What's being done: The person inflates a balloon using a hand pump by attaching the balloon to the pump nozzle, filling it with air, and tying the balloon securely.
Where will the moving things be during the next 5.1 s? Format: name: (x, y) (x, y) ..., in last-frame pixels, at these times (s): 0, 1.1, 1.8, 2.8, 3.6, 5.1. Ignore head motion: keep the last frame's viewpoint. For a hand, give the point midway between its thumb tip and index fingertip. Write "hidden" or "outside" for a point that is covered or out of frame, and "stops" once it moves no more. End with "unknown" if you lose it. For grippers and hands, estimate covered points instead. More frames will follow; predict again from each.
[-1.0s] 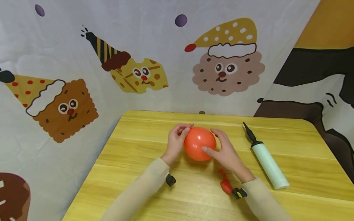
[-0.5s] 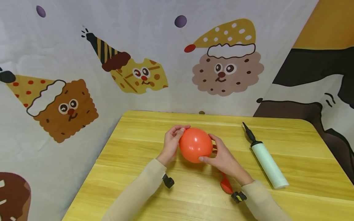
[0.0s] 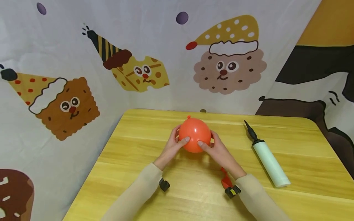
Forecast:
red balloon: (194, 135) (155, 125) (153, 112) stops
red balloon: (226, 181) (226, 181) (226, 181) (227, 184) (192, 142) (187, 130)
mint green hand pump: (268, 159) (268, 159) (268, 159) (268, 159) (264, 158) (224, 163)
left hand: (186, 130) (151, 116) (179, 123) (227, 177) (193, 140) (186, 129)
right hand: (205, 136) (239, 136) (245, 139) (266, 153) (268, 153) (230, 165)

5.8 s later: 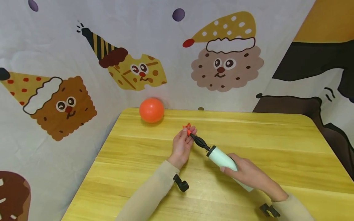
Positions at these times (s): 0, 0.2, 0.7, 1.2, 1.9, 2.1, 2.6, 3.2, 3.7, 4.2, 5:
red balloon: (188, 129) (189, 129) (190, 127) (186, 129) (185, 122) (187, 121) (187, 121) (181, 122) (182, 124) (181, 120) (169, 114)
mint green hand pump: (223, 160) (223, 161) (220, 162) (216, 163) (213, 160) (213, 160) (214, 158) (212, 157) (211, 157) (210, 156) (213, 163)
left hand: (189, 127) (191, 128) (194, 128) (193, 131) (190, 123) (190, 124) (192, 122) (187, 123) (188, 125) (187, 123) (181, 122)
right hand: (224, 163) (224, 163) (221, 163) (214, 163) (213, 159) (213, 159) (213, 157) (212, 158) (211, 158) (209, 157) (212, 168)

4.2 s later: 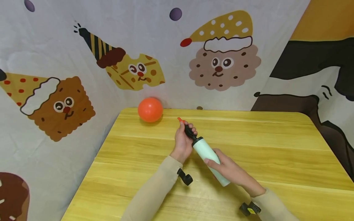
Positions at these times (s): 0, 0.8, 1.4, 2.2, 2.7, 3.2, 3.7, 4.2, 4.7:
red balloon: (180, 120) (168, 114) (172, 113) (175, 115) (160, 106) (174, 112) (166, 105) (156, 107) (170, 113)
mint green hand pump: (207, 154) (208, 162) (210, 162) (202, 156) (210, 165) (204, 154) (205, 155) (211, 162) (203, 155)
left hand: (185, 123) (180, 121) (182, 120) (187, 125) (172, 116) (185, 125) (178, 117) (169, 116) (182, 124)
right hand: (207, 156) (210, 167) (213, 167) (203, 160) (213, 171) (205, 158) (208, 160) (216, 167) (203, 155)

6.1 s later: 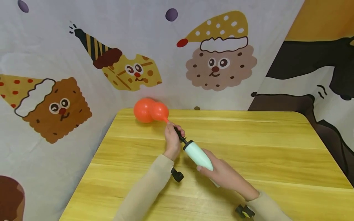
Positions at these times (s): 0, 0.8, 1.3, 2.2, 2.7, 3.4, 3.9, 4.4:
red balloon: (159, 112) (149, 107) (148, 112) (156, 105) (139, 105) (159, 113) (155, 111) (148, 110)
mint green hand pump: (197, 155) (206, 158) (204, 162) (199, 154) (202, 162) (195, 154) (198, 156) (204, 161)
left hand: (173, 123) (162, 117) (162, 123) (170, 117) (153, 115) (173, 126) (168, 122) (161, 120)
right hand: (199, 159) (210, 163) (206, 167) (201, 157) (206, 168) (195, 158) (200, 160) (208, 167)

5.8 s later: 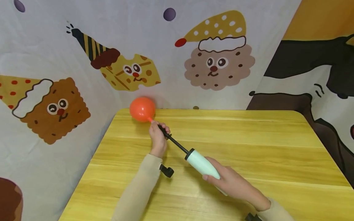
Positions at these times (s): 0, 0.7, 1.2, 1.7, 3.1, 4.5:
red balloon: (144, 110) (156, 115) (142, 108) (149, 114) (145, 114) (141, 115)
mint green hand pump: (200, 163) (192, 155) (200, 163) (195, 162) (196, 163) (198, 167)
left hand: (157, 122) (171, 127) (152, 120) (162, 126) (160, 125) (157, 127)
right hand: (203, 168) (193, 157) (205, 168) (199, 166) (199, 167) (201, 170)

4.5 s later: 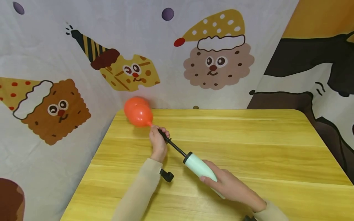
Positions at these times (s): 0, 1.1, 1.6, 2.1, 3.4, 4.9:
red balloon: (141, 115) (137, 111) (140, 119) (152, 118) (146, 116) (146, 116)
mint green hand pump: (198, 166) (199, 163) (195, 166) (190, 158) (193, 162) (193, 161)
left hand: (157, 127) (152, 122) (156, 128) (167, 131) (161, 129) (161, 129)
right hand: (201, 169) (204, 168) (198, 169) (191, 159) (196, 165) (196, 164)

